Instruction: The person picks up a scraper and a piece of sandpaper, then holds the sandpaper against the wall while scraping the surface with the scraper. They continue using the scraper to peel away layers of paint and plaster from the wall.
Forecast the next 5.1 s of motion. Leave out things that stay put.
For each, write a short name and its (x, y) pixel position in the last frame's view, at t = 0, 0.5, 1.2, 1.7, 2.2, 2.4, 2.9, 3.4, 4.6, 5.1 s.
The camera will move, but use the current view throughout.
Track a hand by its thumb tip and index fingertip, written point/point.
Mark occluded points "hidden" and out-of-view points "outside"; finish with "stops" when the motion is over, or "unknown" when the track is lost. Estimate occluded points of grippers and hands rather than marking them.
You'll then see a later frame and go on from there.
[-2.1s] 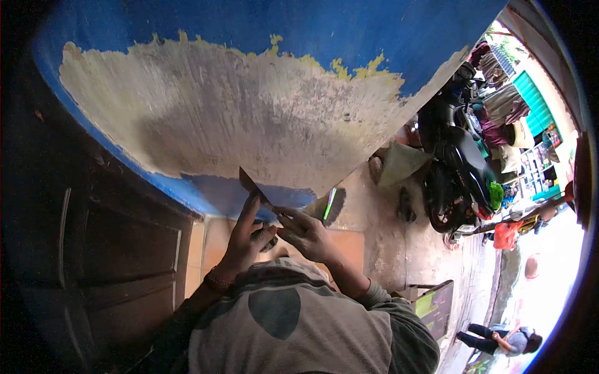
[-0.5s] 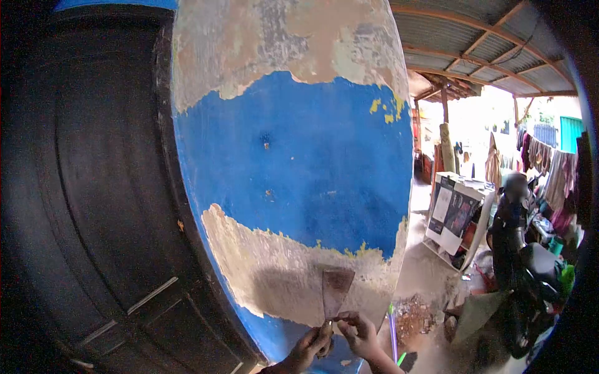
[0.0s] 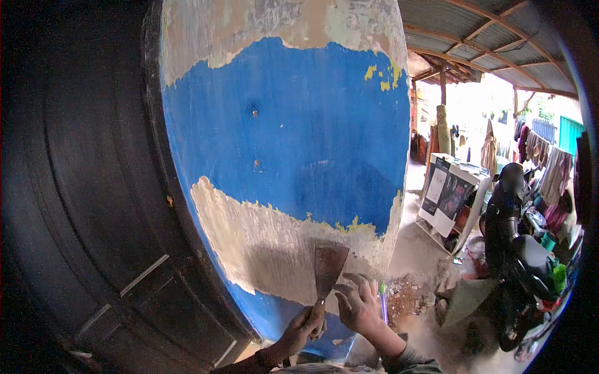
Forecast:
metal paint scraper with wooden handle: (324, 286) (338, 281) (362, 285) (368, 279) (368, 279) (367, 277) (371, 275) (373, 275) (386, 256) (393, 242)
left hand: (318, 312)/(322, 319) (325, 313)/(333, 313) (356, 304)/(354, 316) (360, 301)/(358, 314) (359, 304)/(355, 313) (360, 303)/(355, 313) (363, 301)/(360, 310) (368, 299)/(365, 307) (381, 278)/(378, 292) (391, 265)/(388, 282)
right hand: (343, 296)/(339, 286) (333, 295)/(323, 275) (353, 283)/(352, 276) (356, 281)/(359, 274) (352, 281)/(355, 273) (353, 279)/(356, 272) (360, 277)/(363, 272) (364, 277)/(369, 270) (376, 257)/(382, 249) (384, 240)/(390, 231)

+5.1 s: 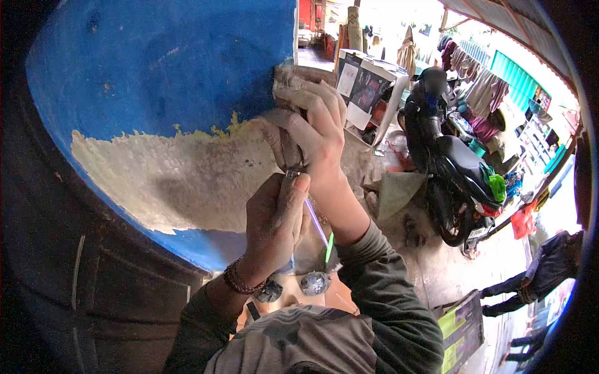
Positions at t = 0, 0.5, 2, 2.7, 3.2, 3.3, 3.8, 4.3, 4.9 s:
metal paint scraper with wooden handle: (295, 140) (296, 147) (303, 105) (309, 69) (310, 56) (307, 36) (301, 12) (305, 5) outside
left hand: (299, 175)/(301, 198) (297, 172)/(298, 194) (303, 127)/(307, 155) (318, 94)/(322, 127) (316, 76)/(321, 112) (314, 60)/(321, 96) (306, 31)/(315, 69) (310, 30)/(321, 70) outside/(324, 19)
right hand: (280, 139)/(288, 125) (275, 136)/(281, 121) (266, 84)/(280, 71) (263, 47)/(281, 37) (263, 32)/(279, 21) (262, 20)/(278, 9) outside outside outside

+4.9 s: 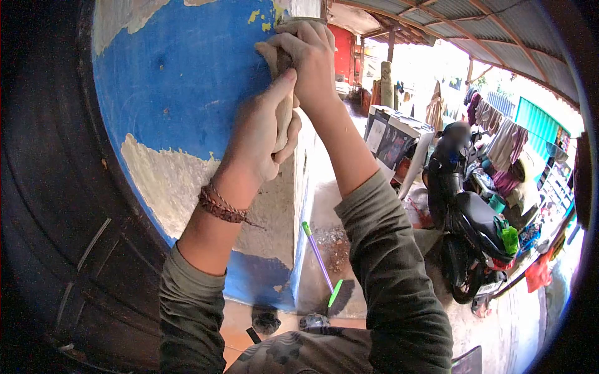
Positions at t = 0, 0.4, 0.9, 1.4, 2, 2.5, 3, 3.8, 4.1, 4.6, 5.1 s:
metal paint scraper with wooden handle: (288, 59) (288, 50) (287, 84) (288, 69) (295, 55) (288, 91) (288, 223) (275, 221) (283, 221) (279, 216) (280, 213)
left hand: (290, 70)/(289, 97) (291, 64)/(292, 88) (284, 102)/(285, 129) (291, 72)/(294, 102) (299, 72)/(296, 100) (292, 114)/(294, 139) (282, 242)/(282, 260) (268, 239)/(272, 257) (273, 242)/(278, 256) (273, 239)/(275, 252) (275, 232)/(278, 245)
right hand: (264, 48)/(274, 42) (262, 41)/(273, 33) (263, 75)/(271, 65) (261, 52)/(271, 45) (268, 47)/(277, 41) (267, 85)/(274, 77) (275, 216)/(277, 210) (284, 223)/(282, 210) (278, 204)/(268, 209) (274, 193)/(266, 205) (275, 184)/(274, 204)

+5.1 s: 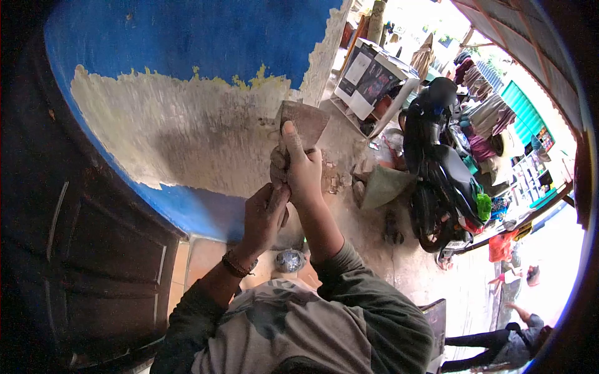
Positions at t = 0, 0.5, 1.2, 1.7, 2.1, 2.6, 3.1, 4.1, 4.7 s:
metal paint scraper with wooden handle: (293, 154) (309, 109) (327, 91) (325, 111) (347, 65) (349, 66) (347, 91) (350, 85) (338, 89)
left hand: (285, 180)/(286, 196) (301, 156)/(301, 173) (323, 140)/(320, 161) (320, 143)/(322, 163) (340, 103)/(339, 128) (347, 119)/(336, 116) (351, 119)/(344, 118) (340, 113)/(339, 121) (331, 132)/(321, 125)
right hand: (289, 115)/(285, 141) (307, 78)/(288, 96) (334, 57)/(303, 69) (332, 59)/(302, 73) (349, 18)/(320, 26) (353, 27)/(320, 40) (352, 40)/(323, 46) (348, 35)/(325, 38) (338, 42)/(315, 52)

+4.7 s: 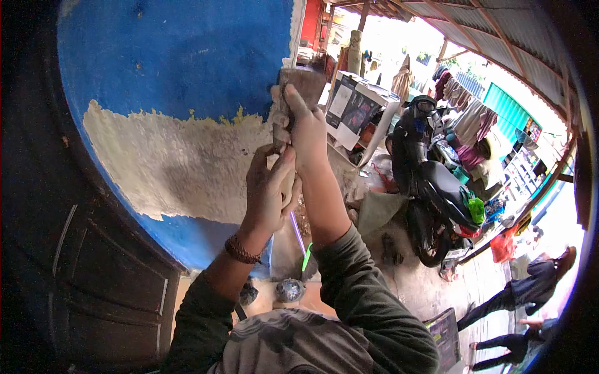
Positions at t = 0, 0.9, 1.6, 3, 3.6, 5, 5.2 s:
metal paint scraper with wooden handle: (293, 118) (294, 113) (299, 108) (299, 81) (307, 51) (312, 6) (310, 17)
left hand: (289, 150)/(285, 147) (291, 139)/(289, 141) (294, 128)/(294, 137) (294, 95)/(300, 112) (306, 67)/(308, 78) (309, 13)/(317, 31) (309, 18)/(317, 38)
right hand: (290, 83)/(276, 93) (290, 76)/(275, 86) (293, 70)/(277, 79) (293, 41)/(276, 51) (297, 16)/(281, 26) outside outside

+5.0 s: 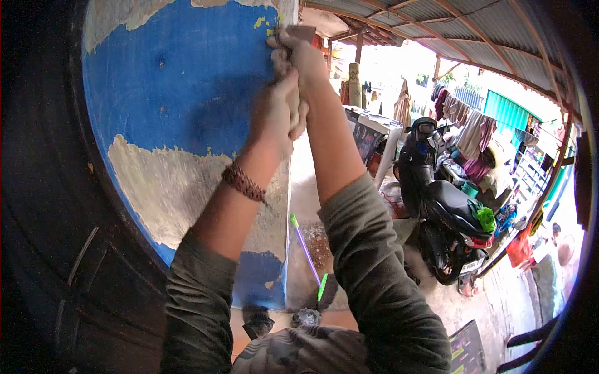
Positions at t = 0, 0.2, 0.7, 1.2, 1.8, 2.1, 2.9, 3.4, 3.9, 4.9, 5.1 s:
metal paint scraper with wooden handle: (294, 58) (293, 67) (290, 56) (266, 213) (279, 249) (289, 216) (281, 203) (284, 200) (285, 183) (290, 172) (293, 151)
left hand: (289, 67)/(297, 79) (290, 71)/(298, 85) (289, 60)/(293, 72) (263, 230)/(271, 239) (258, 269)/(255, 269) (291, 230)/(287, 212) (289, 209)/(288, 199) (291, 205)/(291, 196) (295, 193)/(294, 183) (300, 177)/(301, 169) (305, 161)/(305, 152)
right hand: (281, 32)/(270, 41) (281, 36)/(270, 45) (280, 24)/(269, 31) (256, 205)/(257, 207) (272, 271)/(269, 270) (299, 237)/(291, 230) (281, 226)/(285, 211) (283, 221)/(288, 206) (285, 207)/(292, 194) (291, 192)/(299, 178) (294, 177)/(301, 161)

